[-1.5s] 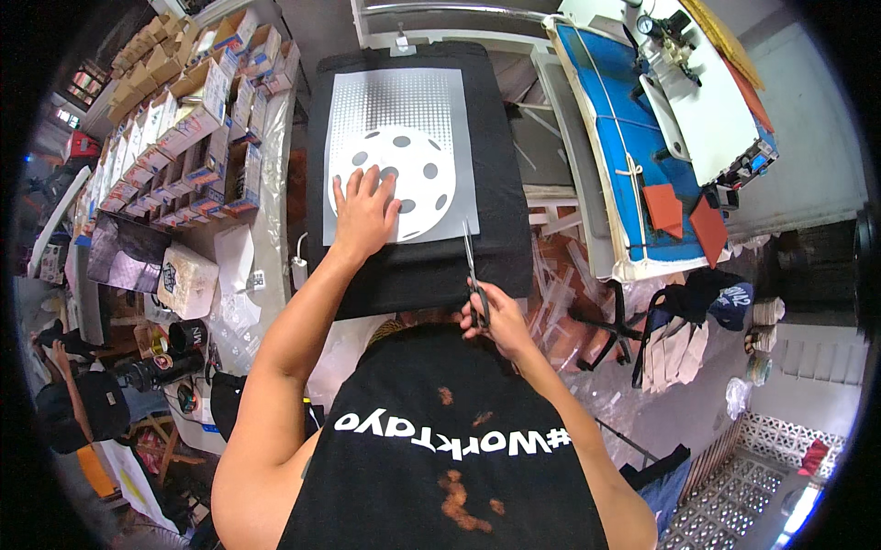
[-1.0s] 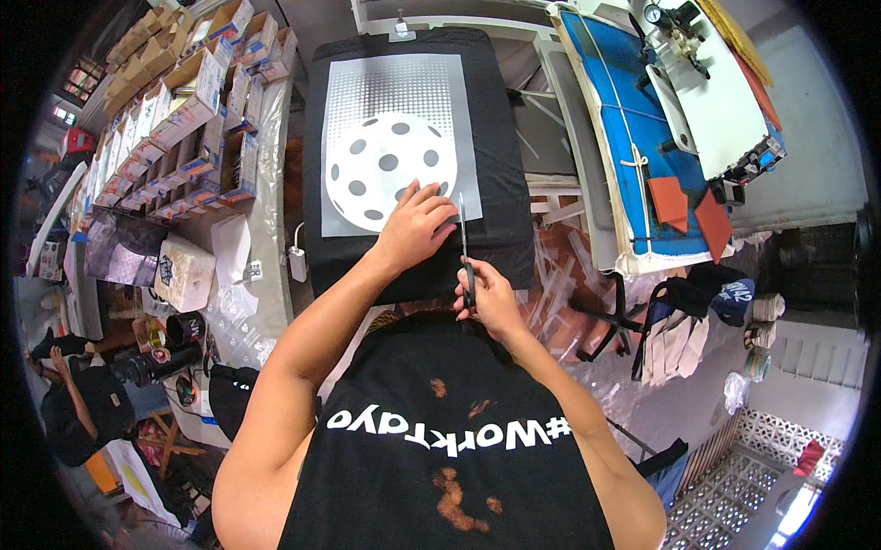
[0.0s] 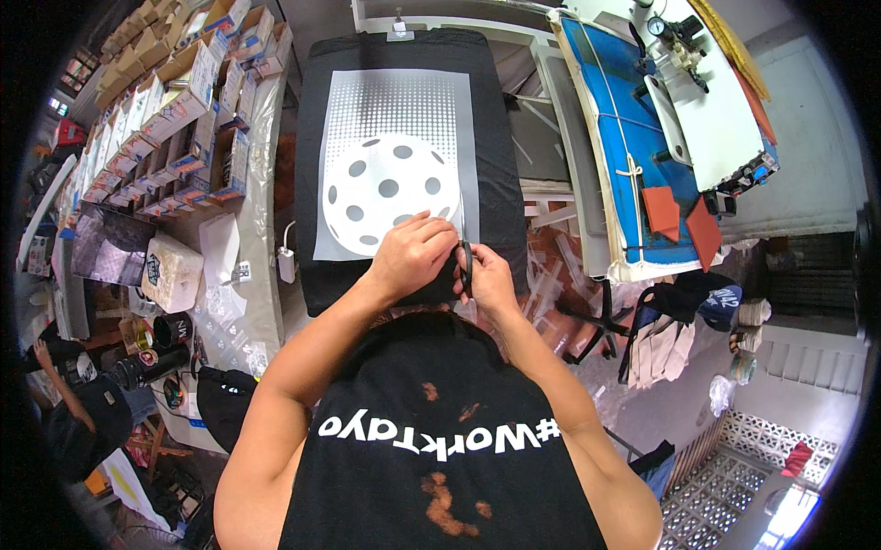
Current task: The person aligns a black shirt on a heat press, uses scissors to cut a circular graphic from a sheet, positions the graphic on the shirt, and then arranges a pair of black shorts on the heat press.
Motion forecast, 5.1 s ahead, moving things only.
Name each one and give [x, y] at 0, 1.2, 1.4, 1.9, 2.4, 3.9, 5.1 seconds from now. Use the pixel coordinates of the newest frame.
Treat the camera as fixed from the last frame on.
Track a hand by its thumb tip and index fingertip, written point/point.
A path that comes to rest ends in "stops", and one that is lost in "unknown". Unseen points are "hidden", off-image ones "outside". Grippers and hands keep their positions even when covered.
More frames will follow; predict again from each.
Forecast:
black-handled scissors: [465, 252] [470, 210] [469, 204] [469, 186] [469, 168] [472, 294] [474, 267]
pickleball graphic transfer sheet: [395, 162] [395, 186] [395, 190] [392, 198] [393, 205] [375, 186] [380, 200]
left hand: [450, 245]/[452, 237] [447, 274]/[450, 269] [445, 280]/[447, 277] [439, 298]/[443, 292] [441, 316]/[444, 309] [429, 247]/[437, 239] [446, 259]/[458, 249]
right hand: [458, 249]/[453, 248] [466, 205]/[457, 204] [465, 202]/[458, 201] [463, 182]/[456, 187] [461, 164]/[457, 170] [464, 306]/[466, 283] [466, 266]/[464, 253]

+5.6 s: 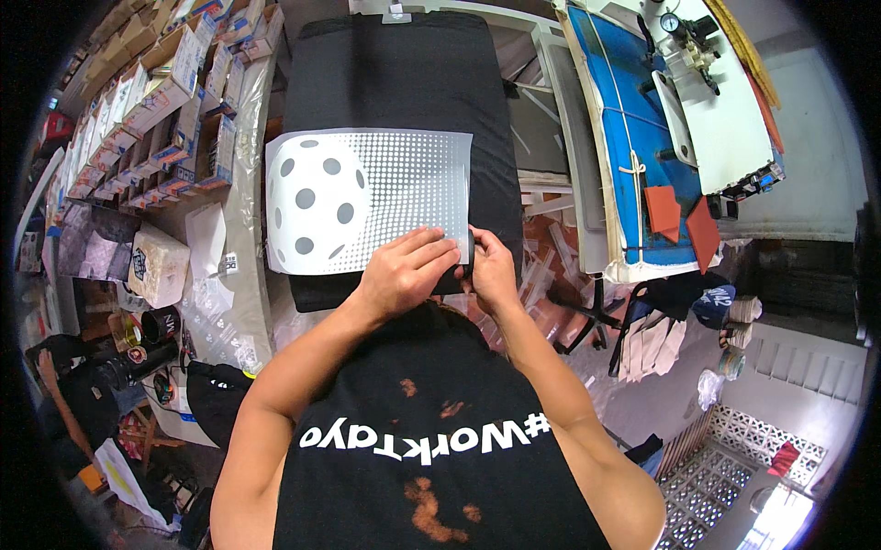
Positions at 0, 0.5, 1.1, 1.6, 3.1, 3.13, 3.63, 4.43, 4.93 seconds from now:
black-handled scissors: [469, 241] [473, 205] [517, 247] [496, 269] [455, 267] [455, 266] [456, 252] [467, 226] [470, 203]
pickleball graphic transfer sheet: [369, 199] [367, 209] [373, 137] [373, 153] [378, 147] [378, 146] [378, 152] [381, 173] [382, 184]
left hand: [439, 263]/[452, 253] [441, 283]/[453, 263] [378, 205]/[373, 177] [418, 252]/[426, 242] [433, 240]/[442, 233] [433, 240]/[442, 233] [436, 249]/[442, 237] [442, 271]/[449, 264] [439, 292]/[449, 281]
right hand: [466, 238]/[460, 230] [466, 211]/[463, 203] [510, 255]/[516, 234] [491, 296]/[492, 272] [447, 270]/[447, 258] [447, 270]/[447, 258] [447, 256]/[447, 246] [461, 228]/[452, 223] [462, 198]/[455, 195]

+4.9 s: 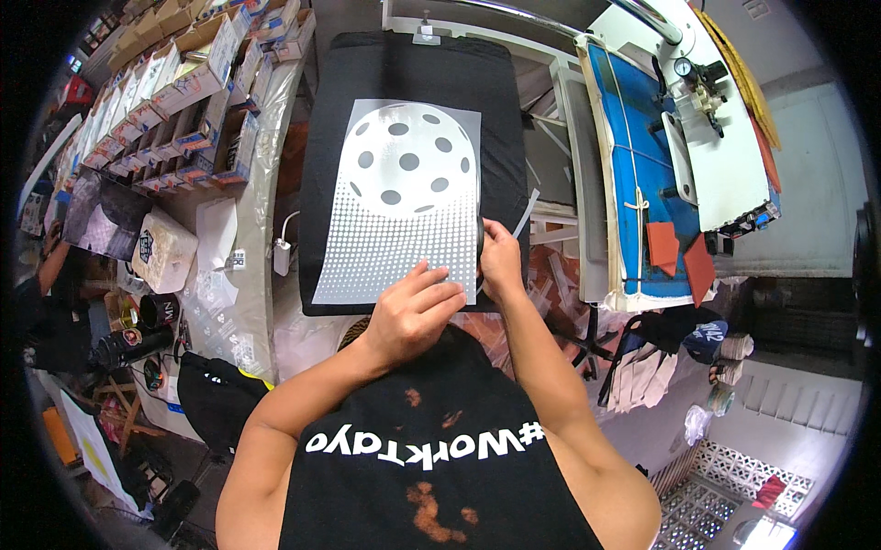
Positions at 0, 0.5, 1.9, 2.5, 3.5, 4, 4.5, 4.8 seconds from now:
black-handled scissors: [482, 227] [482, 193] [801, 157] hidden hidden hidden hidden hidden
pickleball graphic transfer sheet: [405, 199] [400, 207] [385, 151] [397, 158] [413, 154] stops
left hand: [449, 308]/[460, 298] [440, 327]/[451, 316] [376, 200]/[377, 161] [392, 205]/[389, 169] [376, 189]/[375, 166] [359, 227]/[357, 195] stops
right hand: [475, 221]/[468, 218] [477, 184]/[469, 184] [797, 173]/[801, 168] [531, 80]/[578, 55] [464, 225]/[472, 201] [474, 213]/[482, 194] [483, 108]/[513, 89] [524, 121]/[540, 113]

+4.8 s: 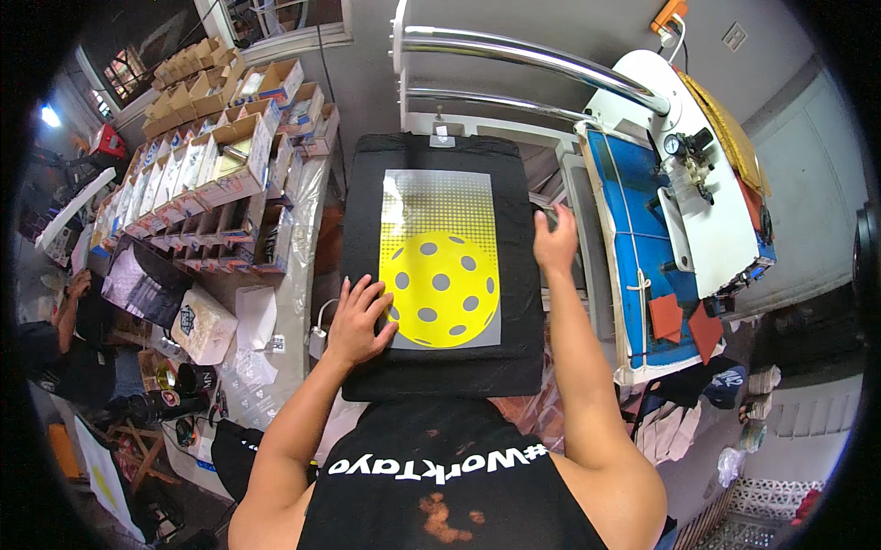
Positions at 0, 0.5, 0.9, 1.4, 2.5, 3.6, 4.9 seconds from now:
pickleball graphic transfer sheet: [440, 257] [441, 257] [441, 258] [444, 259] [444, 260] [437, 277] [442, 265]
black T-shirt: [519, 261] [519, 261] [519, 261] [519, 261] [519, 261] [528, 242] [517, 231]
left hand: [393, 325]/[390, 296] [394, 327]/[391, 297] [394, 330]/[392, 301] [396, 332]/[393, 301] [396, 332]/[393, 301] [305, 191]/[332, 189] [389, 318]/[390, 297]
right hand: [535, 219]/[549, 208] [488, 335]/[495, 311] [488, 336]/[495, 313] unknown

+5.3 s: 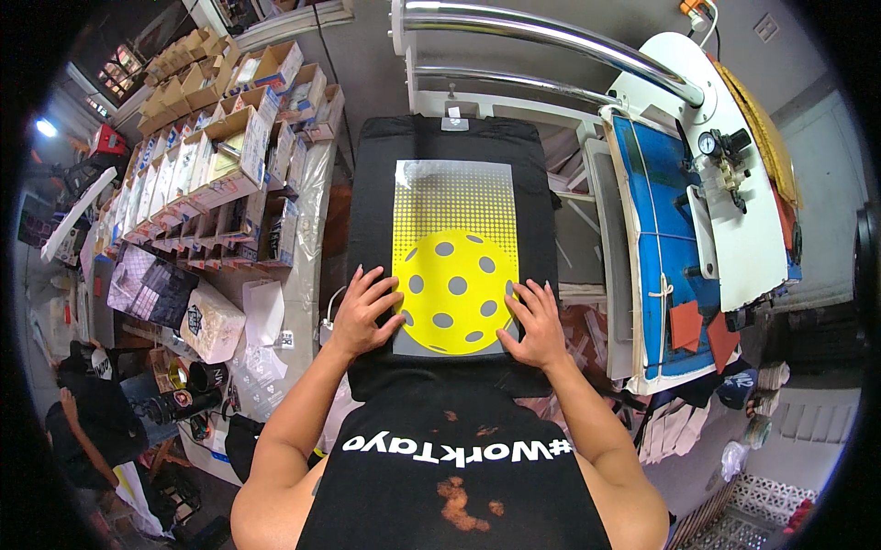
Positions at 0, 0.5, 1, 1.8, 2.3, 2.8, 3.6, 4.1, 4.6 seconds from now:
left hand: [400, 318]/[400, 297] [394, 260]/[386, 255] [318, 173]/[344, 169] [306, 172]/[319, 165] [396, 312]/[398, 293] [402, 319]/[403, 296] [392, 243]/[386, 238] [329, 172]/[343, 172] [314, 172]/[324, 170]

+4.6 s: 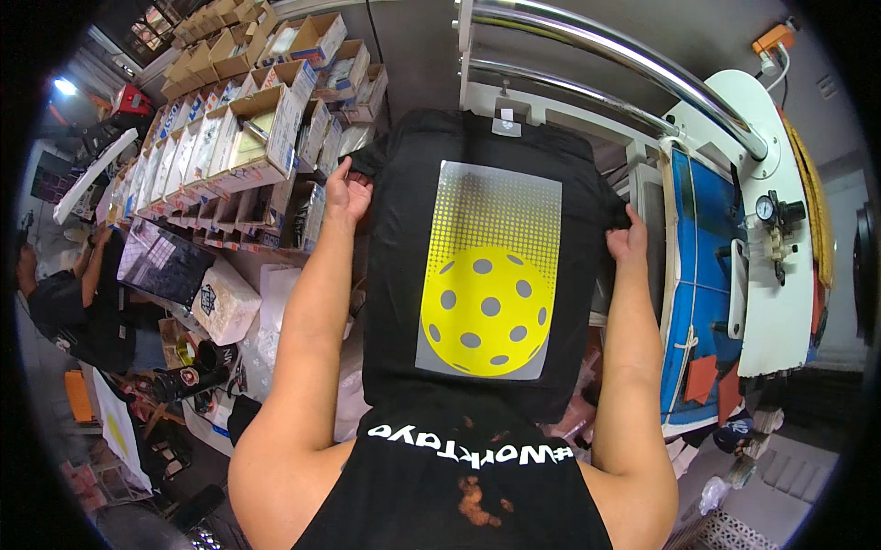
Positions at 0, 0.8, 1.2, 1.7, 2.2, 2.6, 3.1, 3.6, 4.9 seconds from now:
pickleball graphic transfer sheet: [491, 268] [491, 268] [491, 268] [491, 268] [489, 277] [490, 281] [491, 290] [491, 290] hidden
black T-shirt: [578, 275] [570, 292] [580, 303] [576, 296] [572, 314] [572, 314] [572, 314] [572, 314] hidden
blue and white heat press head: [730, 296] [730, 296] [730, 296] [730, 296] [730, 296] [724, 287] [700, 279] [586, 289] hidden
left hand: [350, 158]/[361, 156] [357, 303]/[360, 264] [350, 302]/[347, 259] [356, 349]/[357, 342] [417, 360]/[425, 352] [419, 360]/[426, 352] [426, 346]/[427, 339] [327, 389]/[326, 384] outside
right hand: [624, 206]/[611, 204] [601, 313]/[614, 280] [598, 315]/[614, 282] [587, 360]/[585, 353] [731, 382]/[738, 383] [744, 362]/[751, 368] [716, 368]/[731, 366] [593, 384]/[700, 376] outside

